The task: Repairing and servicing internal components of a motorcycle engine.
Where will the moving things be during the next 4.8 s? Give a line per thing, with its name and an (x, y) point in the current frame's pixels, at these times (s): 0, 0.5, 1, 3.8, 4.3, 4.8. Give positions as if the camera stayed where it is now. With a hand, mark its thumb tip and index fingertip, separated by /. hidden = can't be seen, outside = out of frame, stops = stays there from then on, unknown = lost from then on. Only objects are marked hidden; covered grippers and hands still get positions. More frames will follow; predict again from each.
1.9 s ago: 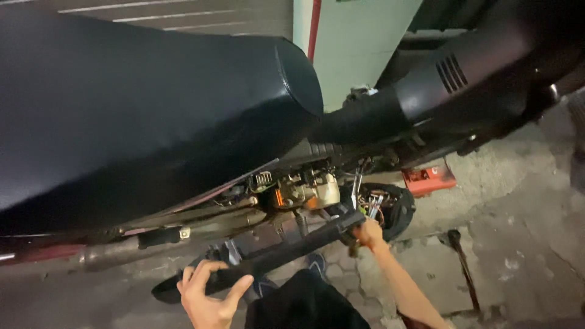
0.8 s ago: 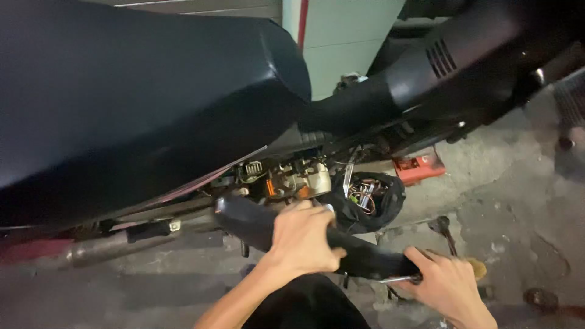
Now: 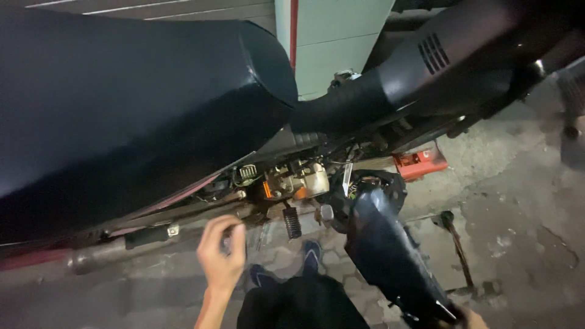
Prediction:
black plastic side panel: (398, 260) (315, 266) (217, 272) (200, 236) (213, 269) (233, 243)
yellow-handled screwdriver: (454, 317) (400, 270) (309, 246) hidden hidden (306, 262)
left hand: (240, 225)/(237, 221) (245, 272)/(228, 258) (215, 277)/(220, 278) (213, 242)/(215, 240) (230, 285)/(225, 282) (238, 249)/(239, 250)
right hand: (441, 317)/(448, 301) (382, 281)/(383, 267) (294, 263)/(291, 242) unknown

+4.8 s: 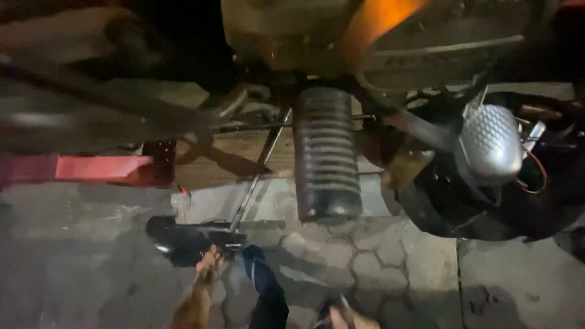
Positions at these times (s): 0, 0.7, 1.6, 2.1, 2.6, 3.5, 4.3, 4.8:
black plastic side panel: (194, 241) (150, 281) stops
yellow-handled screwdriver: (346, 308) (394, 302) hidden hidden hidden hidden hidden hidden
left hand: (221, 249)/(224, 250) outside/(308, 318) unknown
right hand: (335, 299)/(335, 301) (369, 295)/(388, 311) unknown

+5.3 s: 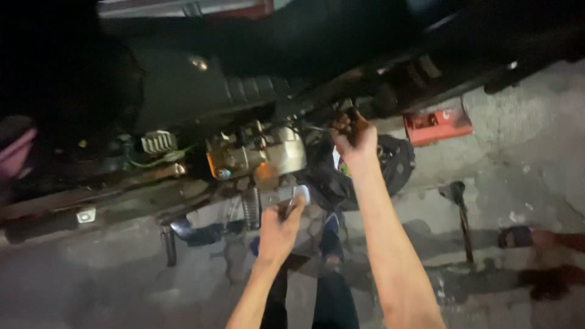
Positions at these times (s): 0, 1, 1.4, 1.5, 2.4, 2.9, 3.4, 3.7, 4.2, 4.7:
yellow-handled screwdriver: (289, 209) (289, 212) (279, 222) (279, 224) (291, 205) (296, 182) (292, 179) (289, 168) (281, 175) (282, 186)
black spark plug cable: (320, 128) (307, 151) (306, 153) (297, 165) (299, 165) (304, 160) (313, 147) (329, 129) (335, 112) (337, 113)
left hand: (302, 199)/(298, 213) (303, 202)/(297, 219) (293, 211)/(283, 228) (291, 211)/(282, 228) (306, 179)/(307, 175) (311, 172)/(306, 170) (305, 167)/(302, 164) (304, 163)/(299, 157) (294, 166)/(288, 160) (294, 181)/(288, 177)
right hand: (358, 110)/(351, 113) (348, 137)/(338, 151) (337, 149)/(339, 154) (318, 180)/(326, 177) (322, 191)/(318, 188) (329, 178)/(335, 172) (322, 162)/(335, 167) (336, 148)/(349, 155) (358, 101)/(369, 94) (352, 104)/(359, 87)

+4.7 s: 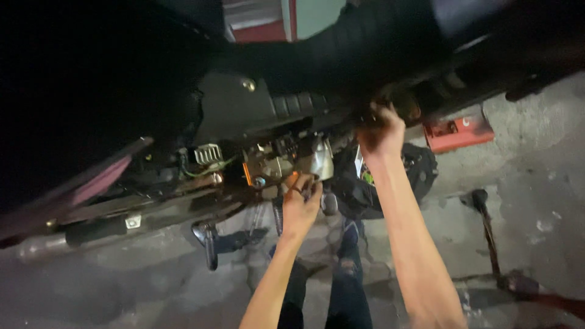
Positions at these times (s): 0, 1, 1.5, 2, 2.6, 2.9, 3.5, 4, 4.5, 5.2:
yellow-handled screwdriver: (307, 189) (312, 197) (343, 190) (385, 167) (396, 187) (406, 188) hidden hidden hidden hidden
black spark plug cable: (364, 119) (346, 136) hidden hidden hidden hidden hidden hidden hidden hidden
left hand: (319, 185)/(313, 180) (323, 193)/(318, 190) (344, 187)/(341, 189) (386, 157)/(377, 152) (393, 195)/(385, 180) (328, 214)/(327, 208) (252, 186)/(238, 179) (252, 183)/(246, 169) stops
right hand: (377, 108)/(385, 92) (361, 137)/(371, 117) (368, 151)/(371, 127) (390, 172)/(380, 159) (390, 177)/(386, 175) (401, 173)/(398, 169) (395, 188)/(387, 181) (383, 178)/(381, 172) (373, 165)/(373, 160) (318, 180)/(309, 175)

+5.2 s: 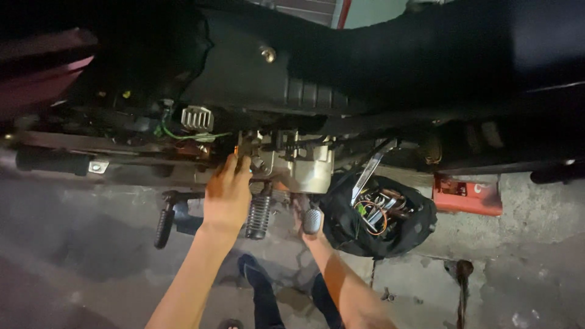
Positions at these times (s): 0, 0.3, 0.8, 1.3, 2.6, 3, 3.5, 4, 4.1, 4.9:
green-handled pliers: hidden hidden hidden hidden hidden (399, 221) (385, 211) (374, 211) (374, 211) (380, 203)
orange wire loop: (373, 218) (373, 218) (373, 218) (373, 218) (373, 218) (373, 218) (373, 218) (373, 218) (373, 218) (401, 216)
left hand: (246, 176)/(245, 158) (243, 184)/(242, 158) (244, 182)/(240, 166) (247, 180)/(238, 173) (311, 278)/(308, 272) (292, 309)/(292, 303) (299, 293)/(296, 284) (294, 307)/(293, 305) (298, 306)/(296, 303) (295, 303)/(293, 298)
right hand: (314, 200)/(306, 193) (312, 204)/(303, 203) (307, 211)/(298, 208) (301, 218)/(293, 216) (392, 232)/(398, 227) (419, 218)/(422, 220) (390, 223)/(398, 224) (351, 231)/(352, 216) (362, 229)/(358, 219) (371, 231)/(385, 222)

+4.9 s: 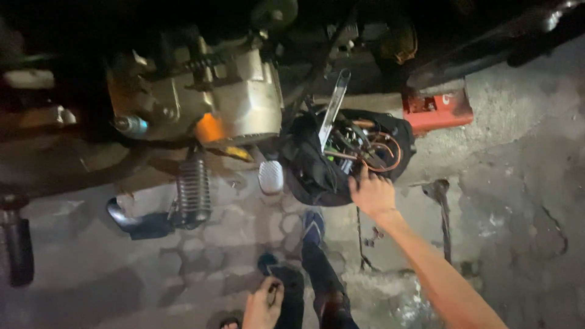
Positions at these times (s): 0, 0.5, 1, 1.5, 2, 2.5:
green-handled pliers: (355, 146) (369, 151) (309, 174) (266, 225) (358, 138) (337, 150)
orange wire loop: (381, 154) (395, 154) (340, 176) (324, 201) (388, 140) (367, 143)
left hand: (281, 289)/(278, 284) (273, 288)/(272, 281) (279, 283)/(277, 280) (274, 223)/(291, 222) (256, 212)/(251, 209) (177, 206)/(182, 200)
right hand: (351, 182)/(365, 168) (381, 169)/(394, 156) (318, 194)/(332, 187) (284, 250)/(290, 236) (370, 173)/(380, 156) (336, 273)/(336, 261)

